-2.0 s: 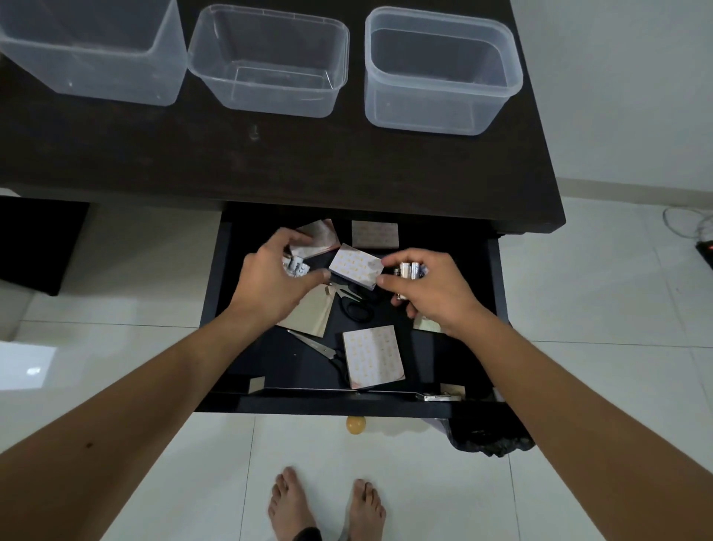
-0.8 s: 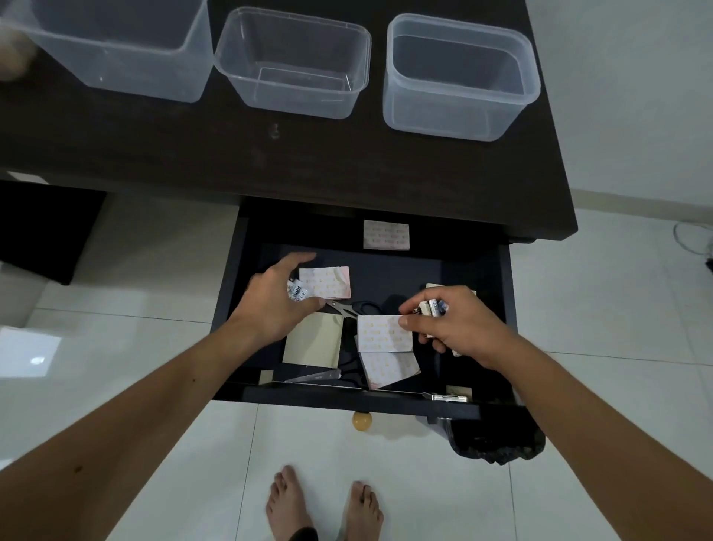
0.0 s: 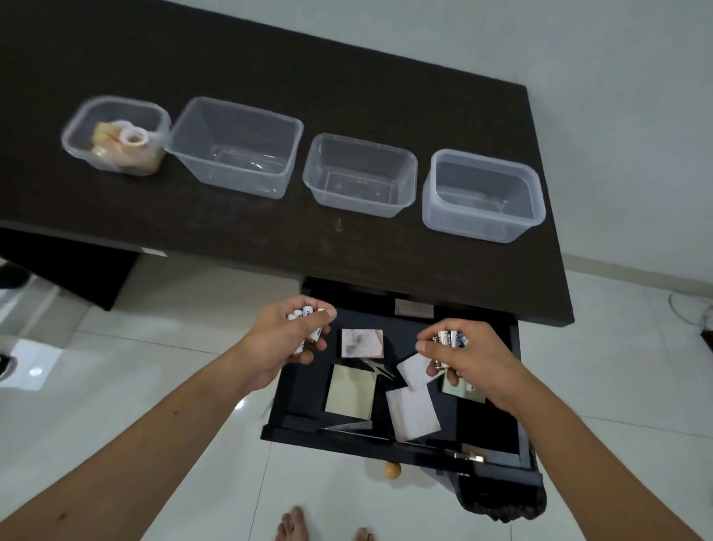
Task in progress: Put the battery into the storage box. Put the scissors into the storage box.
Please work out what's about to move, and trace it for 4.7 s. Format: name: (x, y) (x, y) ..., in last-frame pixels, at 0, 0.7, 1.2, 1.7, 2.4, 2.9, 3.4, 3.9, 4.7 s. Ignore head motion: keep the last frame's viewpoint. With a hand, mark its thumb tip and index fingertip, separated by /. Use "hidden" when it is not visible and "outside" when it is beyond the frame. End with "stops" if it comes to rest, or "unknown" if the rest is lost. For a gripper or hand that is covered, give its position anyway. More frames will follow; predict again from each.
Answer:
bunch of batteries, mostly white: (305, 325) (204, 186) (221, 150) (216, 165) stops
bunch of batteries, white and blue: (449, 344) (304, 173) (262, 153) (247, 162) stops
small black-handled scissors: (380, 370) (380, 370) (380, 370) (380, 370) (380, 370) (380, 370) (380, 370) (391, 351) (372, 338)
left hand: (335, 314)/(333, 316) (220, 154)/(222, 158) (209, 118)/(217, 122) (199, 98)/(207, 110) (285, 234)/(292, 227) (362, 377)/(364, 357) (374, 398)/(374, 372) (378, 411)/(381, 384) (354, 328)/(353, 330)
right hand: (417, 345)/(420, 342) (248, 145)/(257, 150) (236, 110)/(236, 121) (256, 109)/(247, 116) (369, 242)/(360, 237) (396, 369)/(396, 355) (388, 376)/(393, 350) (392, 360)/(395, 346) (397, 365)/(408, 344)

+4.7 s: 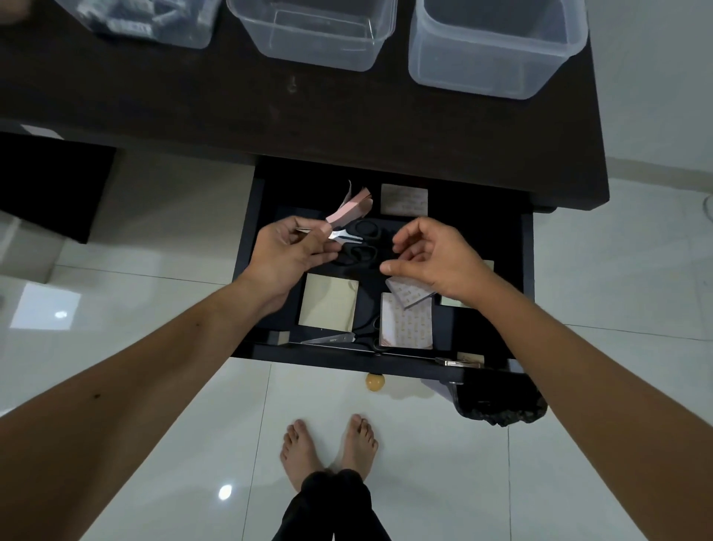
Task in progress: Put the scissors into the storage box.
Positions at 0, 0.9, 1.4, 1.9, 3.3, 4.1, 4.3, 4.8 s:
small black-handled scissors: (350, 240) (350, 237) (352, 238) (350, 239) outside (321, 25) stops
large black-handled scissors: (349, 338) (349, 338) (358, 335) (370, 341) outside (320, 17) stops
left hand: (328, 230)/(328, 233) (325, 228)/(325, 231) (326, 229)/(326, 231) (327, 230)/(327, 231) outside outside outside (333, 191)/(330, 175)
right hand: (382, 271)/(395, 246) (368, 322)/(369, 311) (367, 336)/(369, 322) (368, 343)/(362, 327) outside outside outside (415, 181)/(408, 157)

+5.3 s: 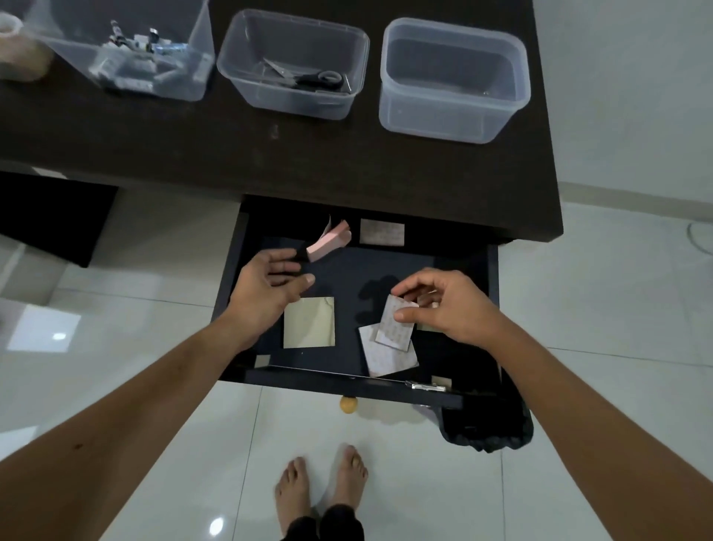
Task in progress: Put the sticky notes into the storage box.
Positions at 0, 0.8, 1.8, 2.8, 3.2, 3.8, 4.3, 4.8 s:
small pink sticky note pad: (329, 241) (338, 269) (334, 272) (305, 276) (284, 279) stops
small purple patterned sticky note pad: (397, 322) (396, 325) (371, 336) stops
yellow sticky note pad: (310, 322) (310, 322) (310, 322) (310, 322) (309, 323) (360, 299) (360, 284) (343, 292)
green sticky note pad: (428, 327) hidden (429, 323) (315, 266) (300, 262) (302, 263) (319, 284) (310, 288)
left hand: (312, 279)/(296, 253) (312, 278)/(321, 266) (315, 283)/(318, 266) (304, 275)/(304, 264) (288, 272)/(291, 254) (293, 275)/(291, 230) (324, 309)/(327, 256) (326, 315)/(327, 260)
right hand: (397, 318)/(395, 295) (395, 325)/(392, 296) (410, 321)/(407, 296) (362, 258)/(358, 257) (314, 331)/(319, 293) (378, 290)/(377, 280) (379, 270)/(377, 257) (359, 278)/(361, 265)

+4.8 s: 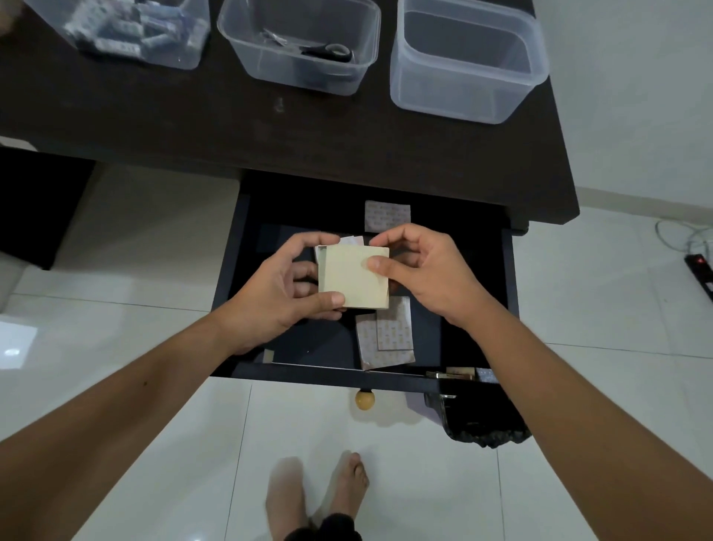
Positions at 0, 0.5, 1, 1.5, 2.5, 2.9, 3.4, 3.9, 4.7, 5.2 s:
small pink sticky note pad: (352, 240) hidden hidden hidden (362, 251) (381, 254) (371, 261) (342, 258) (340, 259) (335, 264)
small purple patterned sticky note pad: (394, 326) (395, 330) (409, 339) (409, 339) (409, 339) (409, 339) (409, 339) (409, 339) (414, 341) (366, 257)
square patterned sticky note pad: (380, 347) (379, 344) (398, 313) (365, 267) (333, 275) (332, 275) (339, 283) (349, 294) (342, 291) (350, 298)
yellow sticky note pad: (356, 277) (335, 264) (341, 265) (330, 266) (300, 266) (300, 261) (311, 261) hidden hidden hidden
green sticky note pad: (322, 271) (340, 232) (342, 234) (320, 258) (334, 237) (335, 237) (342, 239) stops
left hand: (339, 301)/(338, 243) (324, 288)/(316, 235) (325, 291)/(321, 235) (337, 301)/(334, 222) (322, 285)/(313, 247) (321, 283)/(317, 245) (333, 286)/(335, 222) (331, 291)/(335, 241) (328, 287)/(332, 239) (333, 292)/(339, 235)
right hand: (373, 261)/(374, 248) (371, 336)/(364, 299) (402, 299)/(403, 291) (383, 253)/(383, 244) (359, 272)/(360, 244) (395, 263)/(400, 245) (395, 266)/(393, 245) (386, 248)/(385, 240) (416, 345)/(405, 323) (379, 252)/(371, 234)

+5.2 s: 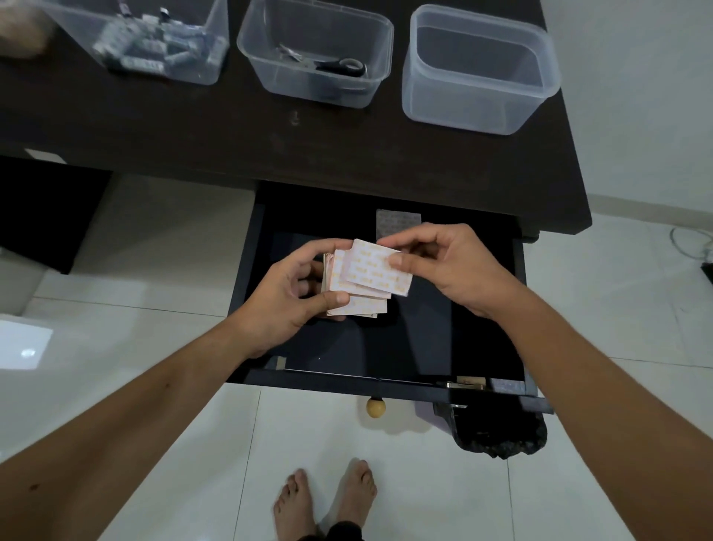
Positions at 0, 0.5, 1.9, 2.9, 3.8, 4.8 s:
small pink sticky note pad: (351, 277) (328, 270) (330, 278) hidden hidden hidden
small purple patterned sticky note pad: (379, 268) (363, 269) (366, 278) hidden hidden hidden
small patterned sticky note pad: (398, 221) (398, 221) (413, 257) (385, 257) (511, 45) (472, 76)
square patterned sticky note pad: (360, 306) (361, 302) (361, 310) (387, 294) (499, 101) hidden
green sticky note pad: (358, 244) (359, 244) (367, 256) (390, 226) outside (484, 26)
left hand: (345, 300)/(351, 244) (344, 299)/(348, 245) (342, 309)/(349, 257) (364, 295)/(368, 236) (494, 31)/(466, 3) (465, 79)/(448, 57)
right hand: (390, 262)/(382, 244) (374, 257)/(371, 242) (420, 265)/(430, 251) (400, 254)/(404, 223) (552, 27)/(530, 21) (488, 66)/(487, 61)

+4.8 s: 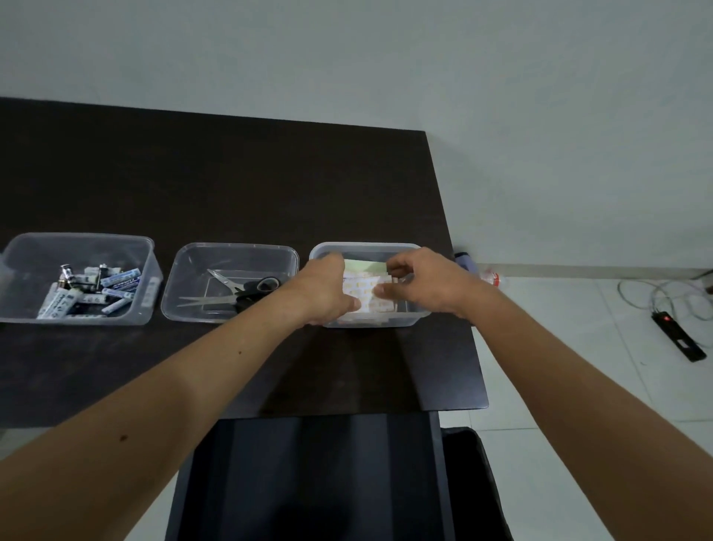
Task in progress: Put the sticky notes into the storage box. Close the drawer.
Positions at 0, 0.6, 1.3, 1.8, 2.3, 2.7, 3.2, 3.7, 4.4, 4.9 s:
black drawer with round knob: (317, 485) (317, 485) (317, 485) (317, 485) (316, 489) (322, 448) (317, 419) (316, 415) (316, 426) (316, 426)
left hand: (360, 302)/(347, 275) (357, 293)/(343, 272) (329, 364)/(322, 325) outside outside (237, 538)/(208, 448) (252, 455)/(212, 393) (256, 414)/(209, 393) (251, 421)/(214, 394) (243, 411)/(218, 399)
right hand: (377, 290)/(381, 270) (375, 290)/(383, 266) (396, 357)/(404, 317) outside outside (366, 525)/(398, 443) (369, 450)/(415, 376) (367, 410)/(417, 374) (374, 420)/(414, 378) (377, 410)/(409, 386)

